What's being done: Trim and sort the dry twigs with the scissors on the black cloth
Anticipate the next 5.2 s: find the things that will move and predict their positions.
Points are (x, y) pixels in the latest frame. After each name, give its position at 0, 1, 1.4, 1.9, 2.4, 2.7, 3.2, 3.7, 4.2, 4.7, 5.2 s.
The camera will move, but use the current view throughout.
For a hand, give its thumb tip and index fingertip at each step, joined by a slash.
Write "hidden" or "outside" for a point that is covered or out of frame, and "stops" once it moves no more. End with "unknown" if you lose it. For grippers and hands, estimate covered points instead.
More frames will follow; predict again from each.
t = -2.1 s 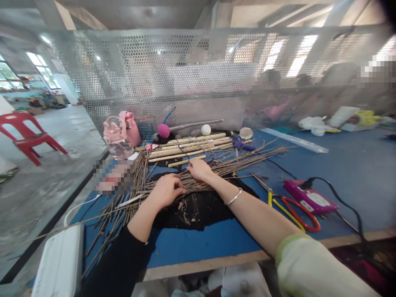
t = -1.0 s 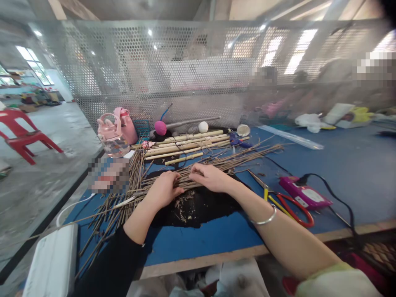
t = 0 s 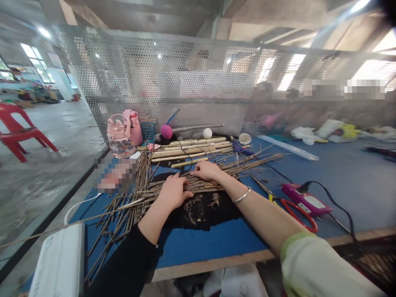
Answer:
bunch of dry twigs: hidden hidden hidden hidden (187, 168) (190, 167) (190, 173) (209, 163) (218, 211) (211, 214) (192, 167)
left hand: (192, 195)/(187, 187) (182, 174)/(180, 176) (178, 179)/(178, 180) (178, 178)/(178, 179) (176, 173)/(176, 169) (174, 172)/(174, 172) (167, 167)/(166, 165) (199, 168)/(198, 171) (216, 182)/(221, 183) (217, 187)/(218, 192) (194, 173)/(191, 177)
right hand: (190, 173)/(197, 175) (198, 161)/(196, 163) (208, 197)/(200, 196) (196, 176)/(196, 176) (206, 165)/(202, 164) (207, 163)/(205, 163) (228, 175)/(222, 175) (234, 164)/(228, 163) (213, 200)/(216, 205) (210, 209)/(206, 212) (219, 169)/(214, 168)

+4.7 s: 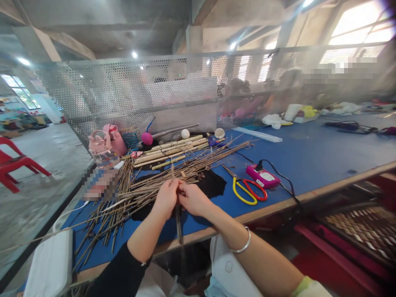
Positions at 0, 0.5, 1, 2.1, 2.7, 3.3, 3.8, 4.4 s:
bunch of dry twigs: (177, 200) (166, 166) (165, 168) (167, 160) (168, 161) (158, 178) (165, 174) (157, 171)
left hand: (180, 178)/(182, 182) (168, 171)/(167, 175) (167, 172)/(165, 175) (165, 164)/(166, 164) (166, 164)/(165, 166) (172, 162)/(175, 171) (178, 166)/(179, 171) (168, 165)/(166, 171)
right hand: (178, 197)/(174, 200) (192, 164)/(188, 164) (186, 164)/(181, 161) (181, 148)/(180, 151) (187, 148)/(185, 146) (164, 188)/(160, 189) (171, 183)/(164, 182) (198, 161)/(194, 161)

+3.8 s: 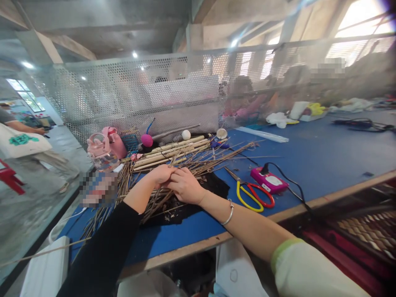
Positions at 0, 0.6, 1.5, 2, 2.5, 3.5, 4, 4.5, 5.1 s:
bunch of dry twigs: (164, 179) (156, 176) (156, 195) (161, 192) (165, 182) (162, 179) (168, 169) (176, 174) (145, 205)
left hand: (178, 170)/(179, 175) (168, 169)/(166, 176) (161, 199)/(160, 198) (165, 203)/(162, 197) (169, 187)/(164, 190) (166, 180)/(161, 182) (171, 171)/(166, 172) (183, 175)/(183, 183) (148, 179)/(148, 189)
right hand: (171, 189)/(164, 187) (199, 163)/(196, 163) (198, 161)/(194, 161) (192, 163)/(187, 163) (187, 159)/(185, 161) (190, 172)/(184, 171) (194, 174)/(187, 165) (192, 177)/(191, 170) (194, 182)/(190, 181)

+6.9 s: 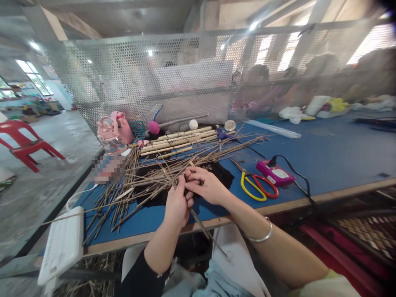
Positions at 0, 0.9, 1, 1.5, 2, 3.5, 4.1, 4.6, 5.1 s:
bunch of dry twigs: (186, 200) (157, 207) (162, 203) (183, 189) (171, 187) (127, 209) (155, 201) (173, 190) (165, 201)
long thin dry twig: hidden hidden hidden (190, 197) (208, 201) (235, 211) stops
left hand: (185, 174)/(191, 173) (149, 181)/(155, 183) (155, 179)/(160, 178) (183, 167)/(185, 174) (167, 164)/(168, 171) (113, 190)/(118, 198) (148, 179)/(151, 177) (162, 168)/(166, 165) (159, 183)/(161, 180)
right hand: (186, 184)/(185, 187) (182, 186)/(181, 189) (181, 183)/(180, 190) (173, 151)/(175, 160) (181, 164)/(173, 166) (195, 187)/(196, 187) (180, 167)/(180, 170) (190, 163)/(187, 161) (187, 165)/(181, 165)

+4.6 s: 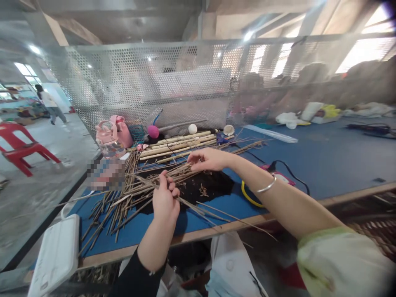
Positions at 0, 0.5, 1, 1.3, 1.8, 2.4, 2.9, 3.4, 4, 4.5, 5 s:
bunch of dry twigs: (173, 196) (165, 208) (155, 218) (154, 216) (150, 218) (153, 217) (150, 216) (152, 215) (157, 200) (172, 191) hidden
pile of dry twigs: (181, 171) (181, 171) (181, 171) (181, 171) (171, 173) (179, 170) (179, 168) (179, 165) stops
left hand: (162, 173)/(166, 170) (159, 189)/(160, 186) (150, 198)/(150, 192) (148, 196)/(147, 193) (145, 196)/(148, 196) (148, 197)/(152, 198) (145, 197)/(149, 197) (142, 199)/(147, 199) (141, 189)/(150, 191) (167, 186)/(169, 184) (168, 166)/(168, 163)
right hand: (191, 169)/(187, 166) (186, 170)/(181, 170) (186, 168)/(180, 166) (182, 166)/(179, 168) (172, 175)/(171, 175) (208, 172)/(201, 169) (211, 163)/(204, 162) (205, 155)/(203, 155) (201, 155)/(195, 153) (190, 188)/(182, 188) (196, 168)/(188, 163)

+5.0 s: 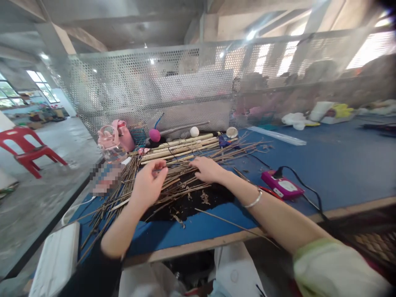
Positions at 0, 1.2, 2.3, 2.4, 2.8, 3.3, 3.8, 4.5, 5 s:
long thin dry twig: (239, 226) (217, 215) hidden hidden hidden hidden hidden hidden hidden
pile of dry twigs: (181, 172) (170, 172) (171, 176) (170, 177) (167, 178) (168, 175) (164, 178) (168, 173) (173, 176)
left hand: (167, 175)/(167, 171) (153, 175)/(155, 176) (157, 179)/(154, 180) (156, 178)/(154, 182) (158, 172)/(156, 180) (161, 172)/(161, 177) (158, 169)/(158, 175) (157, 168)/(158, 177) (151, 167)/(150, 174)
right hand: (197, 175)/(189, 169) (180, 187)/(189, 189) (178, 174)/(178, 176) (177, 176)/(176, 179) (169, 178)/(170, 179) (162, 180)/(164, 182) (171, 182)/(165, 183) (165, 174)/(168, 180) (186, 199)/(191, 203)

